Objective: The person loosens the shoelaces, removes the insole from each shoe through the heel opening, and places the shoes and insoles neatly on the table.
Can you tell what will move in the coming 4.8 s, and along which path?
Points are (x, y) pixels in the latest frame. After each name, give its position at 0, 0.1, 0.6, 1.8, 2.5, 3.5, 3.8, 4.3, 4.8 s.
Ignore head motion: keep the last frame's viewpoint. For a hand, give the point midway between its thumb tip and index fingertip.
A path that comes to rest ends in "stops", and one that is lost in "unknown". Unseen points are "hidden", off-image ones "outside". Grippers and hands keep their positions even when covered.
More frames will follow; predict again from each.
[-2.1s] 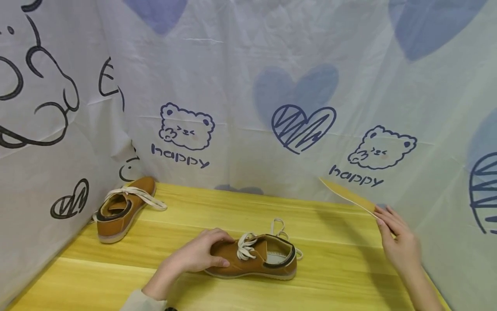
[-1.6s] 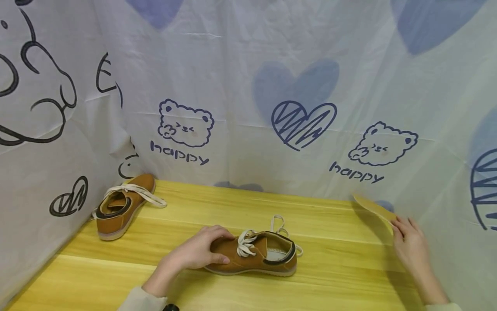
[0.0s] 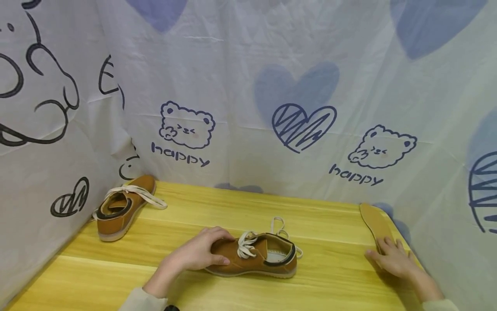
brown lace-up shoe: (252, 257) (252, 258) (252, 257) (251, 257) (254, 257) (259, 256) (256, 255) (250, 253) (247, 243)
left hand: (233, 246) (233, 245) (233, 246) (234, 246) (234, 243) (237, 228) (237, 231) (236, 249) (236, 243)
right hand: (365, 237) (364, 233) (342, 214) (270, 242) (274, 246) (277, 254) (269, 254) (259, 252) (251, 241)

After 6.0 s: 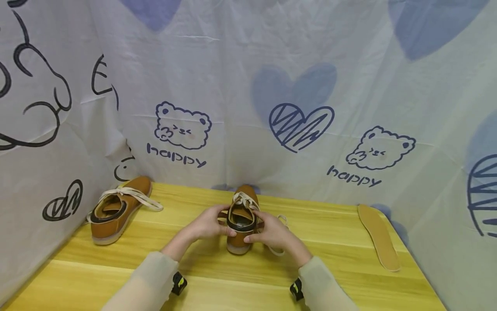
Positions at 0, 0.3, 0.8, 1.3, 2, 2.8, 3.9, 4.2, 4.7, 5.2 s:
brown lace-up shoe: (119, 210) (119, 210) (119, 210) (119, 210) (120, 209) (124, 216) (157, 232) (171, 238) (189, 246) (202, 248)
cream shoelace: (128, 193) (128, 193) (128, 193) (128, 193) (128, 193) (133, 198) (167, 213) (181, 218) (197, 226) (202, 228)
left hand: (233, 216) (232, 216) (204, 207) (147, 194) (116, 200) (122, 207) (158, 226) (172, 230) (189, 239) (200, 242)
right hand: (247, 221) (247, 221) (247, 221) (247, 221) (247, 221) (247, 221) (249, 223) (247, 220) (225, 233) (212, 246)

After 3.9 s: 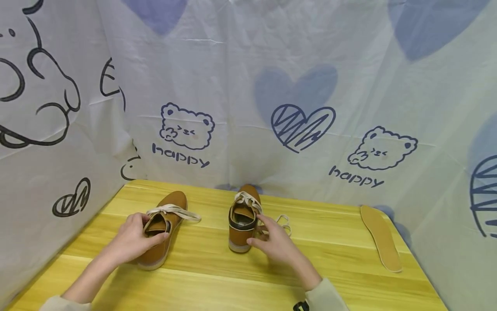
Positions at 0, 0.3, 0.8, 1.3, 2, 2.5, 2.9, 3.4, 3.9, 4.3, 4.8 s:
brown lace-up shoe: (162, 229) (175, 235) (191, 242) (204, 245) (208, 250) (226, 268) (245, 274) (257, 279) stops
cream shoelace: (171, 210) (184, 215) (199, 223) (204, 225) (202, 236) (217, 256) (239, 264) (252, 266) stops
left hand: (162, 223) (175, 227) (192, 236) (202, 239) (200, 238) (212, 245) (232, 254) (243, 260) stops
right hand: (251, 222) (248, 219) (227, 231) (214, 243) (220, 246) (243, 256) (265, 262) (268, 248) (253, 247) (254, 249) (250, 252)

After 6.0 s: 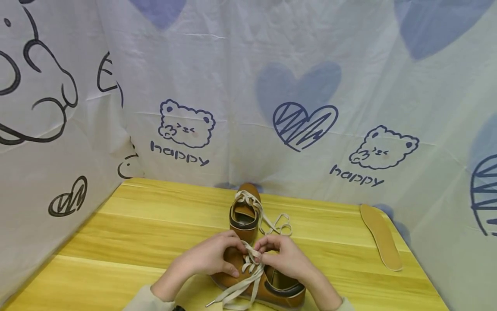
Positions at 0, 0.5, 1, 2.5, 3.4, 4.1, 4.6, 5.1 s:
cream shoelace: (255, 263) (258, 258) (262, 256) (266, 256) (270, 254) (272, 253) stops
right hand: (253, 250) (261, 235) (267, 221) (283, 215) (302, 206) (316, 201) (327, 199) (333, 199)

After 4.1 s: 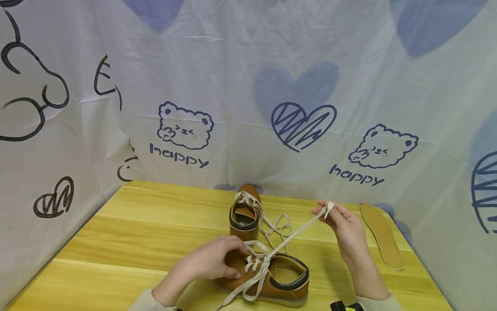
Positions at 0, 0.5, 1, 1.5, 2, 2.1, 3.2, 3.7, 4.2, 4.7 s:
right hand: (315, 200) (326, 199) (332, 198) (339, 199) (347, 199) (348, 199) (356, 200) (359, 202) (363, 204) (366, 203)

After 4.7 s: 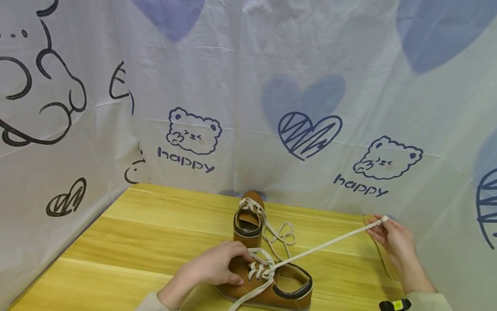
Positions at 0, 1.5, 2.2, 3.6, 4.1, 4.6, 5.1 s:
right hand: (371, 213) (389, 208) (405, 210) (313, 208) (292, 227) (294, 214) (278, 228)

